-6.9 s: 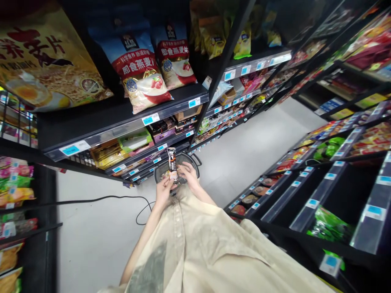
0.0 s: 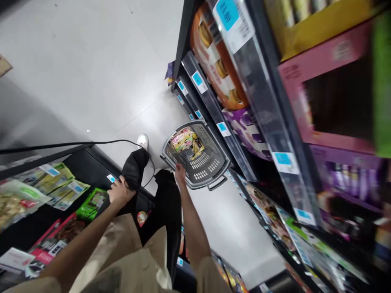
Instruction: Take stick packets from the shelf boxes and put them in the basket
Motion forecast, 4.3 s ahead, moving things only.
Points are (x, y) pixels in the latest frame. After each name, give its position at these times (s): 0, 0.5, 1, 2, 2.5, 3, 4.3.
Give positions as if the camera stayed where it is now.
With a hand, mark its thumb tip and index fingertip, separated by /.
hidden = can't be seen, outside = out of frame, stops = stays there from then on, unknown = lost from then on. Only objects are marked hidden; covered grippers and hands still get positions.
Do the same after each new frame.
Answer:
pink stick packet: (178, 139) (178, 139) (181, 142) (186, 149) (177, 177) (184, 263) outside
left hand: (135, 189)/(121, 178) (128, 173)/(119, 164) (123, 170)/(115, 160) (127, 174)/(119, 165) (134, 187)/(131, 175) (164, 245)/(179, 230) unknown
right hand: (177, 167)/(175, 164) (174, 147)/(174, 142) (174, 142)/(176, 141) (177, 156)/(178, 153) (176, 182)/(175, 180) outside/(185, 276) outside

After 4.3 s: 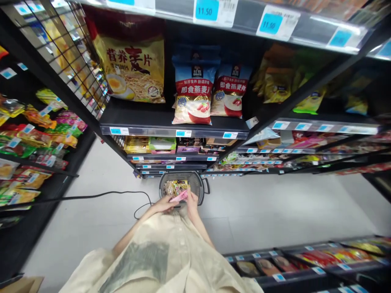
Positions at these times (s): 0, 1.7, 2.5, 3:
pink stick packet: (180, 197) (169, 161) hidden hidden
right hand: (187, 188)/(182, 194) (184, 199)/(184, 197) (188, 207)/(189, 206) (188, 206)/(188, 206)

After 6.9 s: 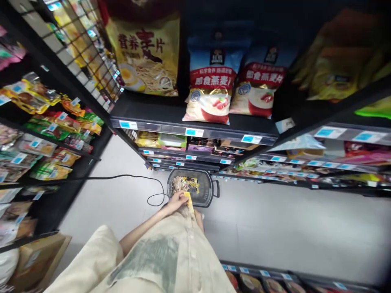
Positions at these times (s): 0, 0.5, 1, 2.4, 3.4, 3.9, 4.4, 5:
yellow stick packet: (190, 204) (165, 177) (166, 174) (160, 176) (152, 182) (158, 173) (161, 178) (152, 150)
left hand: (191, 198)/(188, 197) (164, 180)/(164, 179) (154, 178)/(161, 178) (155, 174)/(159, 171) (151, 164)/(152, 168) (157, 173)/(163, 173) (159, 182)/(164, 173) (151, 147)/(147, 150)

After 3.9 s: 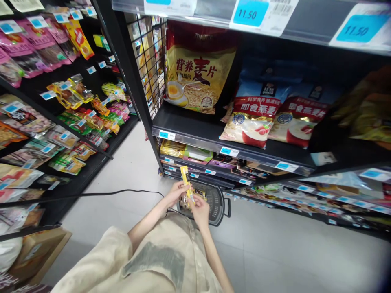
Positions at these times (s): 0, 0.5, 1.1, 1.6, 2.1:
yellow stick packet: (188, 186) (190, 192) (177, 160) hidden hidden
left hand: (190, 188)/(192, 188) (190, 197)/(192, 188) (176, 158)/(172, 160) (173, 150)/(170, 148) (177, 158)/(181, 153)
right hand: (187, 201)/(190, 198) (192, 203)/(192, 202) (203, 222)/(201, 220) stops

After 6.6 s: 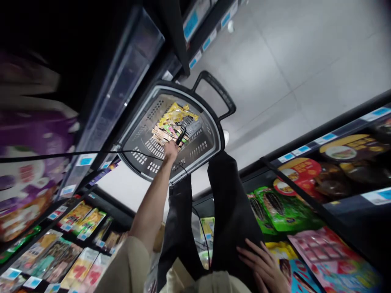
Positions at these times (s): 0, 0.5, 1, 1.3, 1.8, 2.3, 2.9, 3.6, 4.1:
black and pink stick packet: (181, 137) (201, 173) hidden hidden hidden hidden hidden hidden hidden

